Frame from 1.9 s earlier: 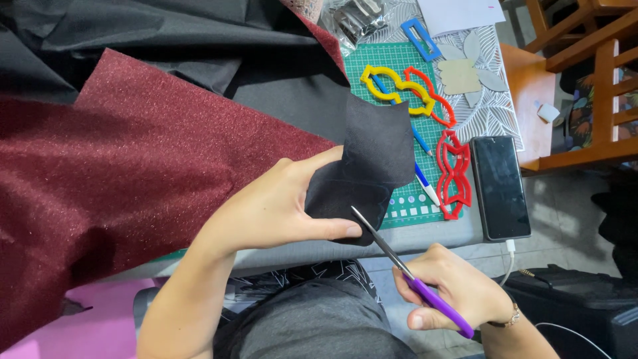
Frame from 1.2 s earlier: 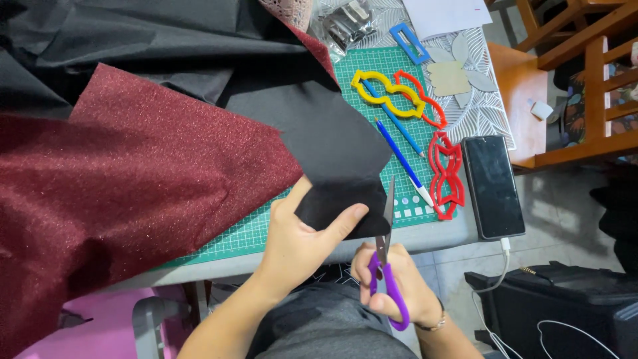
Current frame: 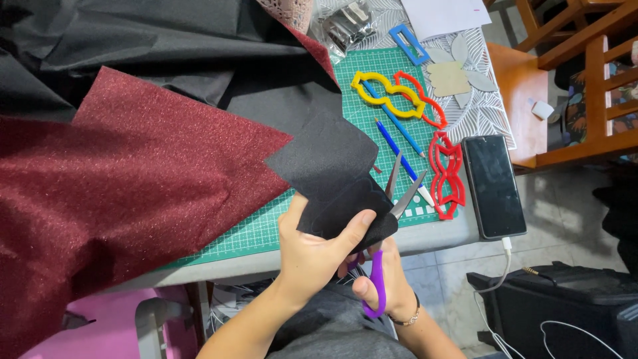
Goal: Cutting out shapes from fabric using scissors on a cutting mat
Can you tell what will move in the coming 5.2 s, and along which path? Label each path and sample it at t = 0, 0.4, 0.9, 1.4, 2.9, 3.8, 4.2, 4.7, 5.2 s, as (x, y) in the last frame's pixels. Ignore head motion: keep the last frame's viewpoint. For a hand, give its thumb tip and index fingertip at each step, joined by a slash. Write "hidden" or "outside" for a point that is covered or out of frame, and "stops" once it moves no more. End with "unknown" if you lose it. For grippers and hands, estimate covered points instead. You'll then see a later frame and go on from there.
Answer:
purple-handled scissors: (380, 239) (380, 243) (386, 259) (389, 263) (399, 267) (383, 245) (383, 245) (383, 252) (389, 261)
small black fabric piece: (334, 182) (335, 180) (342, 171) (349, 170) (352, 177) (342, 192) (341, 190) (340, 186) (347, 188)
left hand: (370, 213)/(349, 209) (369, 213)/(346, 199) (362, 217)/(343, 163) (359, 220)/(348, 153) (358, 215)/(347, 169) (369, 219)/(345, 191) (368, 218)/(344, 191) (364, 218)/(334, 178) (361, 222)/(345, 204)
right hand: (356, 286)/(342, 254) (360, 290)/(355, 274) (371, 296)/(376, 284) (376, 307)/(386, 293) (391, 315)/(404, 297) (348, 288)/(339, 271) (350, 288)/(343, 271) (356, 292)/(358, 277) (371, 301)/(373, 287)

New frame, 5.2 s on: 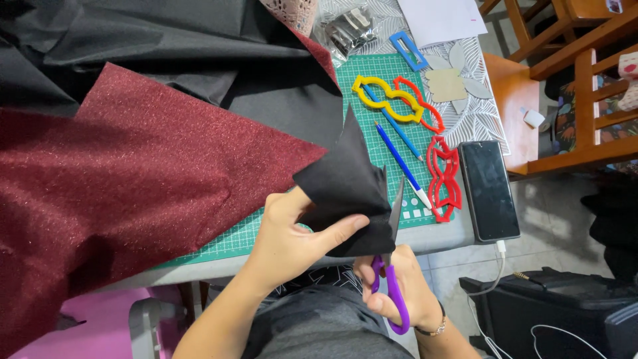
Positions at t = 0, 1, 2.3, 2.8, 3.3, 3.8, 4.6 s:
purple-handled scissors: (389, 259) (387, 257) (405, 269) (409, 272) (400, 259) (389, 257) (390, 260)
small black fabric piece: (349, 187) (355, 178) (362, 192) (364, 197) (363, 189) (358, 206) (356, 205)
left hand: (362, 221)/(347, 203) (359, 217)/(348, 156) (351, 227)/(368, 149) (351, 229)/(368, 152) (367, 214)/(352, 159) (366, 222)/(343, 170) (364, 225)/(341, 155)
right hand: (372, 298)/(373, 286) (369, 296)/(370, 284) (400, 315)/(416, 298) (406, 317)/(424, 300) (383, 298)/(386, 285) (364, 296)/(351, 290) (371, 297)/(357, 292)

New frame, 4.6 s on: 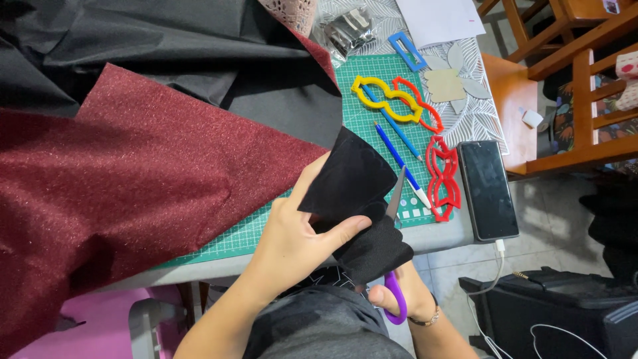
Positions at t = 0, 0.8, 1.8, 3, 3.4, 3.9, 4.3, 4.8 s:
purple-handled scissors: (391, 257) (391, 259) (394, 267) (373, 232) (375, 235) (378, 243) (382, 248) (384, 249)
small black fabric piece: (357, 203) (352, 194) (349, 202) (354, 169) (347, 172) (348, 175) (351, 181) (351, 184)
left hand: (365, 223)/(341, 154) (358, 219)/(336, 142) (351, 226)/(361, 143) (371, 190)/(358, 212) (368, 193)/(359, 208) (363, 196)/(352, 206) (362, 205)/(349, 210) (360, 208)/(344, 212)
right hand: (372, 295)/(358, 290) (373, 294)/(375, 284) (382, 309)/(397, 300) (346, 265)/(354, 258) (354, 268)/(357, 258) (360, 275)/(369, 269) (369, 284)/(382, 277) (368, 285)/(388, 282)

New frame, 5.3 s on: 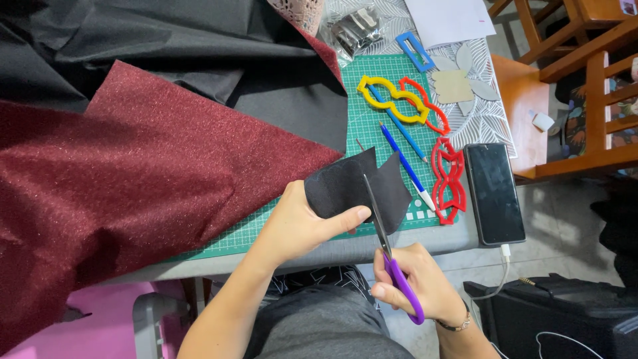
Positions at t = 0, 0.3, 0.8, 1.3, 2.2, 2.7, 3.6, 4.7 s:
purple-handled scissors: (388, 253) (386, 254) (383, 248) (381, 247) (383, 244) (374, 231) (424, 185) (364, 219)
small black fabric piece: (356, 188) (352, 192) (351, 193) (350, 194) (355, 203) (346, 198) (347, 189) (335, 188)
left hand: (365, 212)/(348, 220) (355, 189)/(344, 199) (362, 195)/(336, 211) (360, 196)/(336, 211) (367, 191)/(364, 198) (360, 182)/(356, 189) (311, 188)/(343, 173) (352, 191)/(347, 200)
right hand: (369, 288)/(392, 287) (368, 289)/(390, 287) (365, 285)/(380, 280) (362, 281)/(381, 281) (362, 275)/(379, 274) (353, 256)/(377, 265) (381, 197)/(378, 199) (342, 266)/(344, 247)

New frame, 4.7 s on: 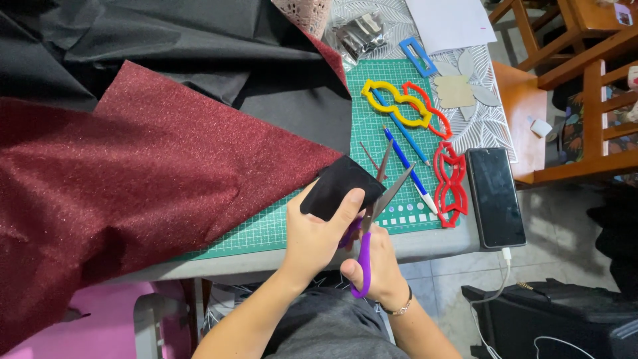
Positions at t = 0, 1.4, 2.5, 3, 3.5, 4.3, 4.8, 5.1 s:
purple-handled scissors: (369, 221) (377, 239) (394, 261) (403, 267) (410, 270) (388, 244) (379, 236) (378, 236)
small black fabric piece: (342, 189) (342, 192) (343, 200) (347, 203) (349, 206) (359, 204) stops
left hand: (359, 193)/(353, 202) (361, 200)/(348, 208) (359, 216)/(342, 220) (361, 225)/(347, 230) (360, 229)/(352, 234) (376, 211)/(364, 214) (373, 204)/(361, 217) (372, 205)/(353, 226)
right hand: (347, 267)/(348, 249) (362, 278)/(361, 265) (386, 306)/(397, 292) (402, 314)/(414, 297) (410, 316)/(423, 298) (375, 285)/(373, 274) (367, 283)/(354, 260) (360, 276)/(348, 217)

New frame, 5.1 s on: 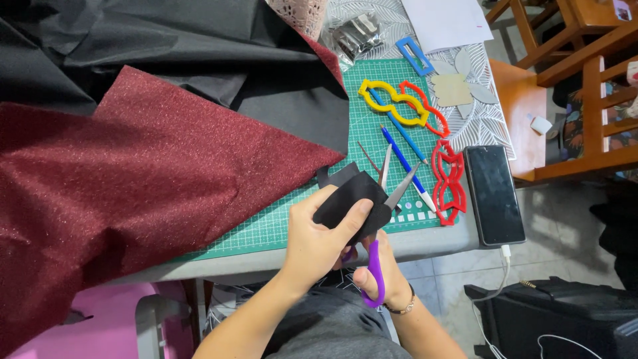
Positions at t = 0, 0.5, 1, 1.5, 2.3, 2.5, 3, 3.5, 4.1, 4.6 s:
purple-handled scissors: (375, 233) (374, 233) (376, 242) (383, 251) (398, 260) (402, 262) (397, 256) (378, 243) stops
small black fabric piece: (352, 205) (349, 206) (345, 203) (346, 203) (345, 203) (345, 202) (355, 217) (363, 225) stops
left hand: (368, 203)/(349, 224) (365, 205)/(351, 222) (359, 203)/(334, 222) (359, 205)/(353, 205) (360, 212)/(360, 206) (361, 213)/(359, 212) (364, 216)/(352, 223) (370, 221)/(371, 223) (368, 220)/(366, 228) (369, 219)/(366, 230)
right hand: (357, 274)/(345, 215) (356, 276)/(350, 259) (359, 280)/(360, 270) (371, 290)/(374, 278) (390, 305)/(408, 290) (396, 308)/(413, 293) (389, 302)/(394, 284) (361, 288)/(347, 268) (359, 283)/(339, 265) (364, 286)/(356, 270)

